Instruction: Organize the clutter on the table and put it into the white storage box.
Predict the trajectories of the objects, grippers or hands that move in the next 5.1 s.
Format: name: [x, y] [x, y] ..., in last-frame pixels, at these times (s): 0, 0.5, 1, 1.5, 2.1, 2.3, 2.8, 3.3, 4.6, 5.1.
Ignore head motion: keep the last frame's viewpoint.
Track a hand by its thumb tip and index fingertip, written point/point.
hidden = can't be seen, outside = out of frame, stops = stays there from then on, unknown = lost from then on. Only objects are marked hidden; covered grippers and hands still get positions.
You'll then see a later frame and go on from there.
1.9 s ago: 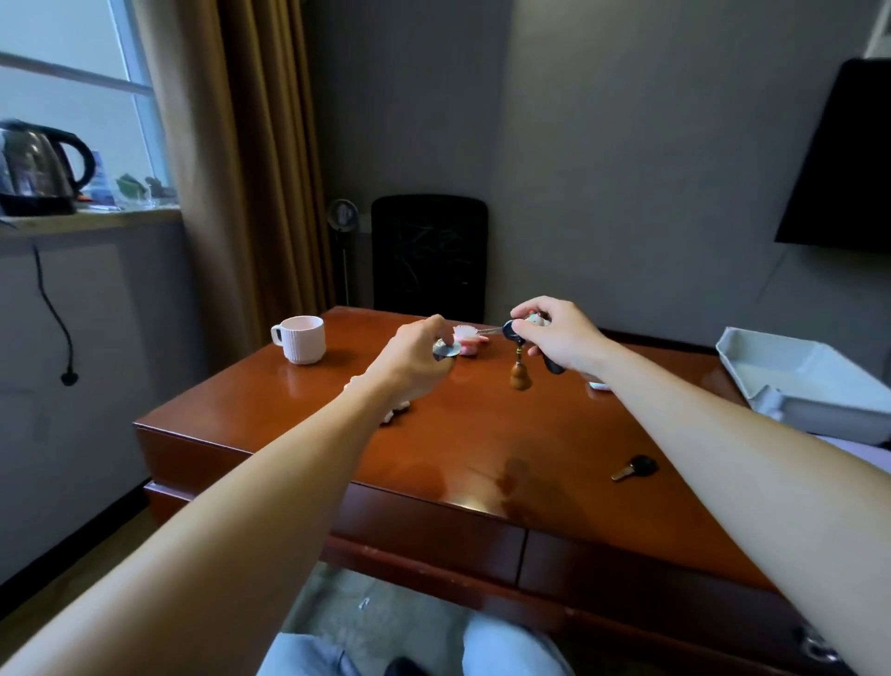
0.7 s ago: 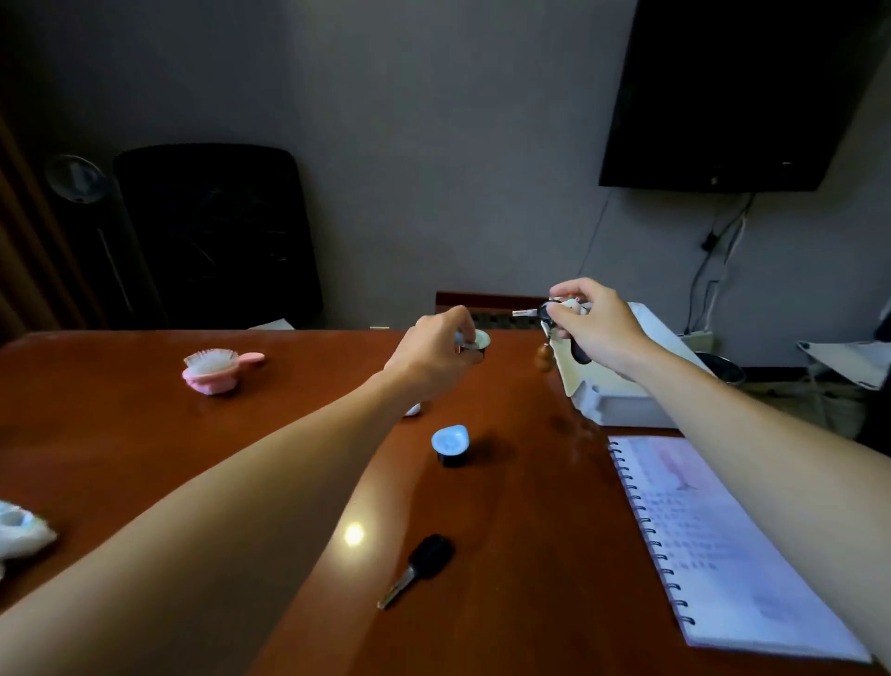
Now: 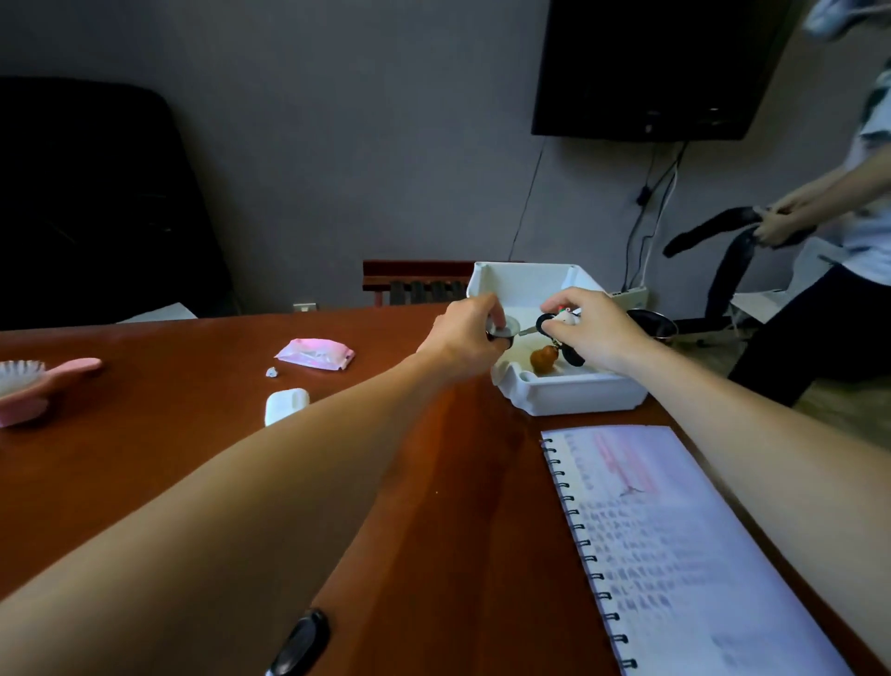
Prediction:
small dark capsule cup with pale foil lid: [504, 329] [511, 353] [489, 336] [488, 324] stops
key bunch with wooden gourd charm: [548, 337] [568, 346] [545, 347] [526, 322] [525, 332] stops
small dark capsule cup with blue foil lid: [348, 466] [348, 466] [348, 466] [348, 466] [348, 466] [348, 466] [348, 466] [332, 464] outside [69, 525]
left hand: [505, 343]/[502, 327] [499, 365]/[512, 354] [490, 345]/[489, 330] [492, 320]/[480, 314] [471, 330]/[472, 310] [431, 344]/[436, 319] [254, 419]/[271, 384] [174, 525]/[191, 487] outside outside
right hand: [544, 322]/[540, 312] [562, 334]/[559, 327] [535, 325]/[534, 318] [522, 308]/[522, 300] [515, 314]/[510, 306] [479, 322]/[473, 315] [337, 387]/[330, 368] [294, 495]/[283, 463] outside outside

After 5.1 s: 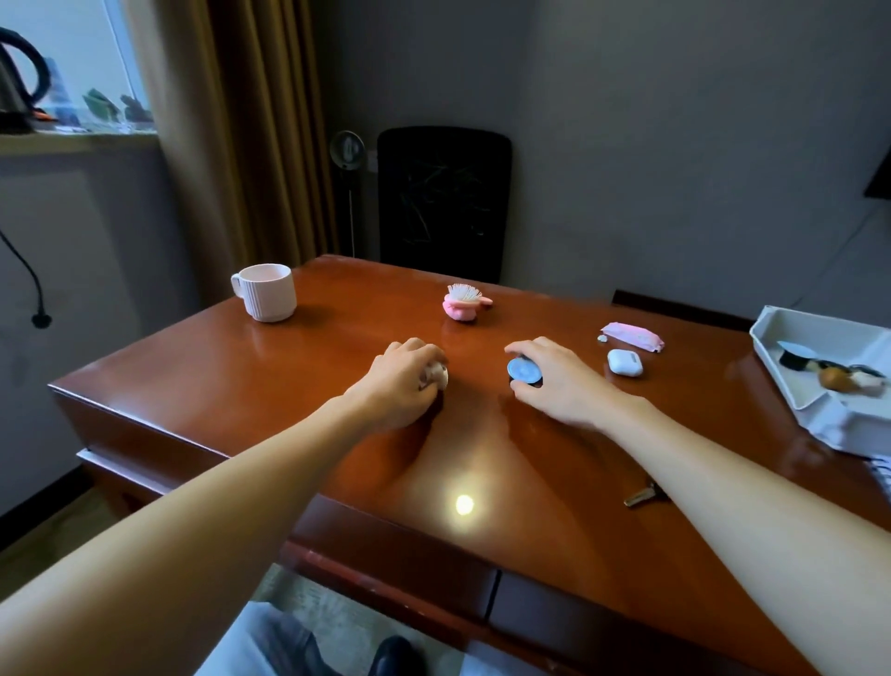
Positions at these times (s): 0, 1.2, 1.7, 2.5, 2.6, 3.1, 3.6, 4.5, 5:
small dark capsule cup with blue foil lid: [525, 371] [858, 361] outside [887, 394] [887, 394] [873, 386] stops
white satin scrunchie: [433, 375] [778, 345] [835, 350] [843, 378] [840, 379] [832, 374] [835, 373] [838, 367] [808, 364]
left hand: [432, 379]/[446, 359] [778, 353]/[779, 340] [828, 358]/[835, 352] [829, 383]/[831, 350] [818, 390]/[819, 363] [820, 376]/[809, 378] [810, 367]/[804, 373] [812, 360]/[803, 354] [720, 366]/[719, 351]
right hand: [511, 381]/[504, 348] [852, 367]/[843, 341] [890, 372]/[890, 353] [873, 398]/outside [881, 396]/outside [889, 392]/[863, 378] [890, 389]/[865, 368] outside/[883, 366] [814, 369]/[784, 344]

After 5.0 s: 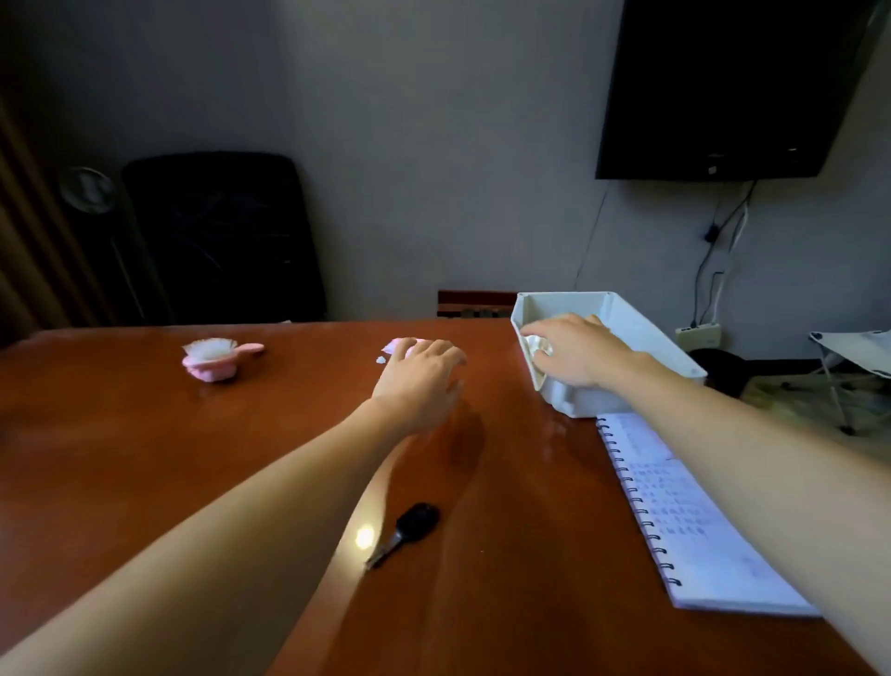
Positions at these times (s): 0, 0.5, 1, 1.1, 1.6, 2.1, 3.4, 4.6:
pink tissue packet: [398, 346] [398, 346] [398, 346] [398, 346] [414, 359] hidden hidden hidden
left hand: [462, 372]/[465, 354] [349, 418]/[350, 402] [361, 371]/[367, 349] [366, 364]/[374, 342] [362, 366]/[363, 366] [260, 418]/[270, 415] outside outside
right hand: [539, 352]/[519, 333] [428, 403]/[424, 365] [419, 368]/[412, 337] [419, 366]/[413, 338] [419, 370]/[413, 344] [364, 390]/[346, 370] outside outside

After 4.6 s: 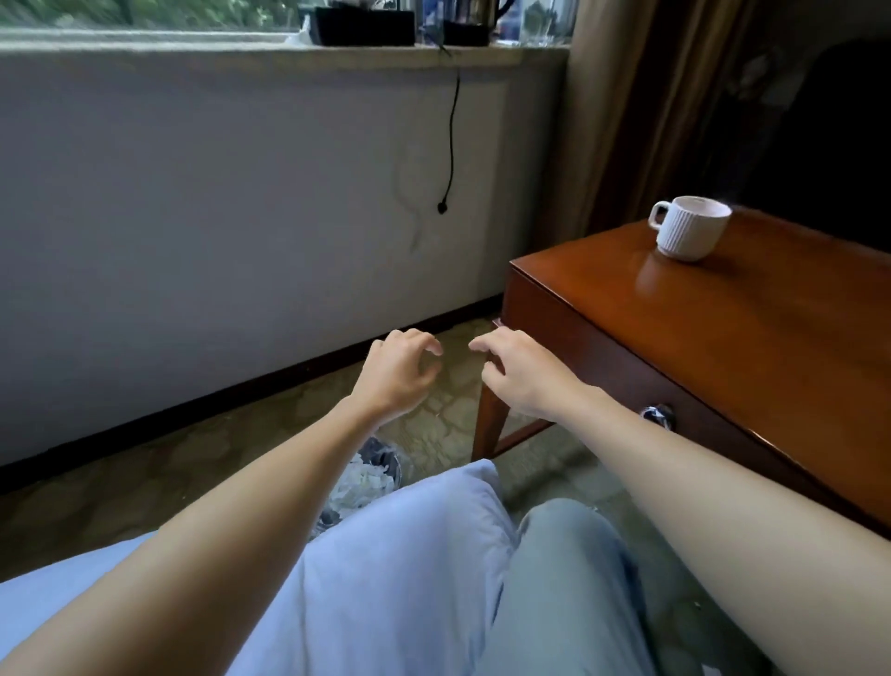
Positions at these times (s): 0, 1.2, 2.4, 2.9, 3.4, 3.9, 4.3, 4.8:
left hand: [436, 358]/[442, 354] outside outside outside outside outside outside outside
right hand: [486, 363]/[471, 343] outside outside outside unknown

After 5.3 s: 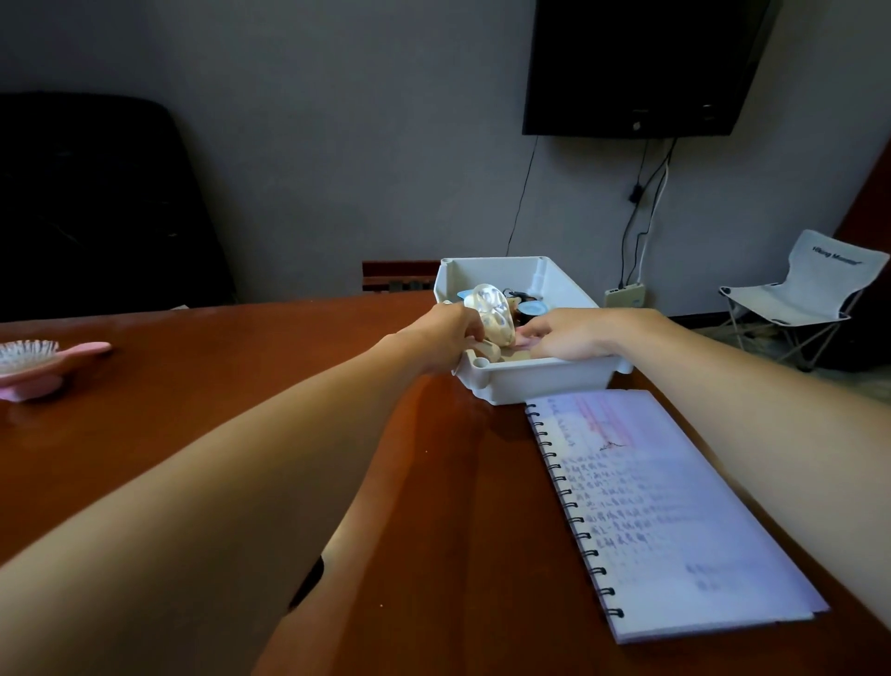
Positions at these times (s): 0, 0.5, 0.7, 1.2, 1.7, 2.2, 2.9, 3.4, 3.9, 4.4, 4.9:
single black-headed key: [309, 581] [309, 581] [309, 581] [309, 581] [267, 561] [169, 500] [129, 415] [120, 407] [133, 406] [195, 434] [319, 349]
small pink hairbrush: [28, 369] [28, 369] [28, 369] [28, 369] [28, 369] [28, 369] [28, 369] [50, 369] [35, 390] [21, 476] [111, 385]
left hand: [457, 349]/[477, 335] [449, 343]/[456, 332] [409, 361]/[415, 350] [250, 450]/[265, 430] [118, 526]/[137, 501] [22, 487]/[37, 473] [24, 395]/outside [45, 377]/[9, 343] [23, 407]/outside outside [95, 408]/[76, 342]
right hand: [520, 358]/[514, 346] [513, 335]/[500, 327] [490, 341]/[471, 327] [341, 458]/[314, 418] [227, 533]/[258, 481] [134, 467]/[177, 432] [110, 382]/[135, 379] [110, 388]/[116, 383] [115, 412]/[122, 405] [177, 434]/[192, 429] [317, 346]/[320, 356]

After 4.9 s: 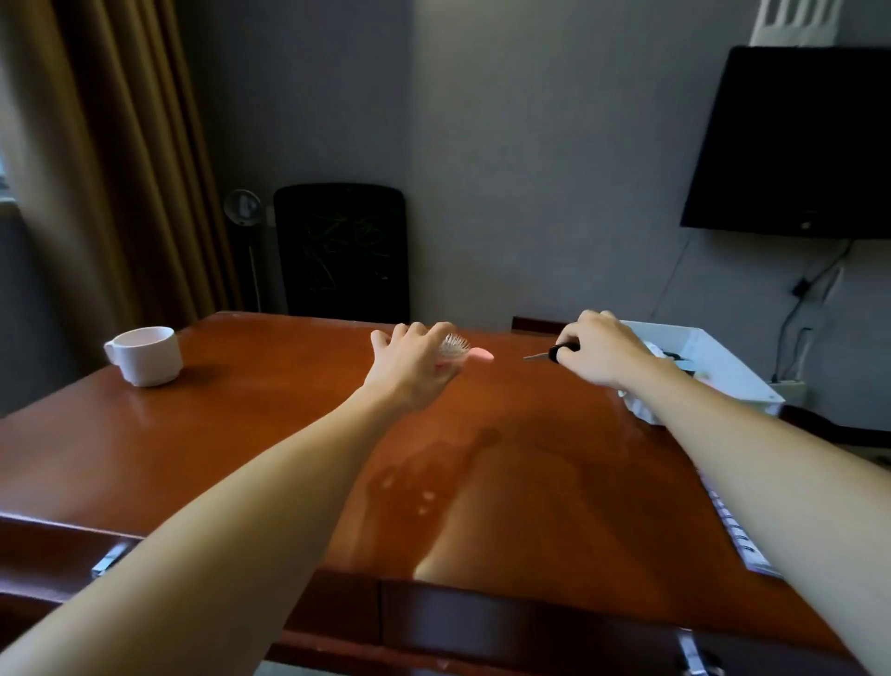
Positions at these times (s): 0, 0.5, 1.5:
single black-headed key: [555, 353] [685, 354] hidden
small pink hairbrush: [454, 350] [568, 339] [662, 338]
left hand: [466, 355]/[452, 325] [581, 347]/[559, 327] [684, 354]/[650, 332]
right hand: [559, 349]/[555, 356] [703, 355]/[714, 373] [689, 349]/[683, 345]

